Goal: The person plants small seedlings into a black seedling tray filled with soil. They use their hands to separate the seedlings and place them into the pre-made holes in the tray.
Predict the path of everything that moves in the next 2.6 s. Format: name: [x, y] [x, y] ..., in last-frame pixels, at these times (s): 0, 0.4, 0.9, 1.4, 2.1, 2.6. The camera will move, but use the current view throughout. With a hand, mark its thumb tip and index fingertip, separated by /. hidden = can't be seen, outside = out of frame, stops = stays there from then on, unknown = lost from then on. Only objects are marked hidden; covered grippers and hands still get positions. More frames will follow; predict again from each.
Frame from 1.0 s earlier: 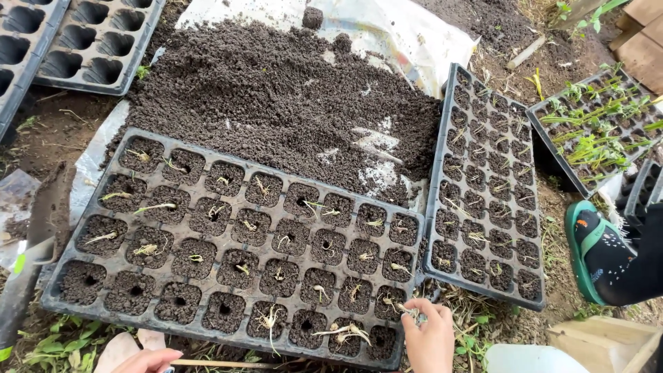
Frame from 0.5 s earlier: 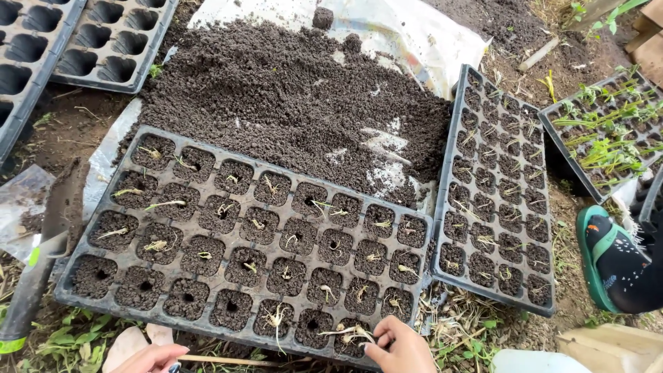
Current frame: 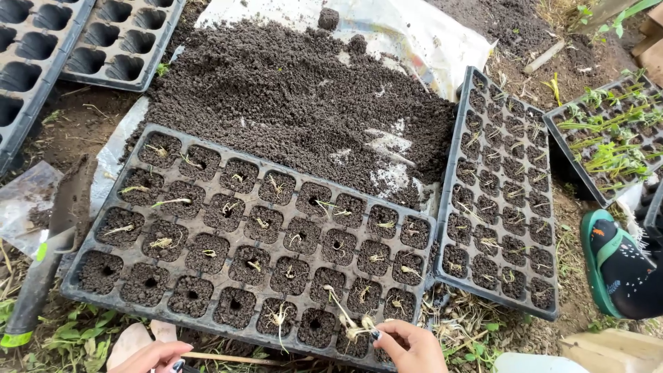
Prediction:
sprouted bulb seedling: [368, 325] [368, 325] [250, 326] [199, 335] [199, 340] [219, 361]
left hand: [172, 372]/[193, 347] [174, 369]/[195, 348] [212, 357]/[227, 334] [192, 351]/[204, 336] [182, 352]/[194, 336] [207, 366]/[224, 355]
right hand: [379, 334]/[373, 333] [380, 330]/[375, 328] [262, 336]/[254, 332] [253, 334]/[246, 332] [360, 320]/[355, 319] [215, 372]/outside

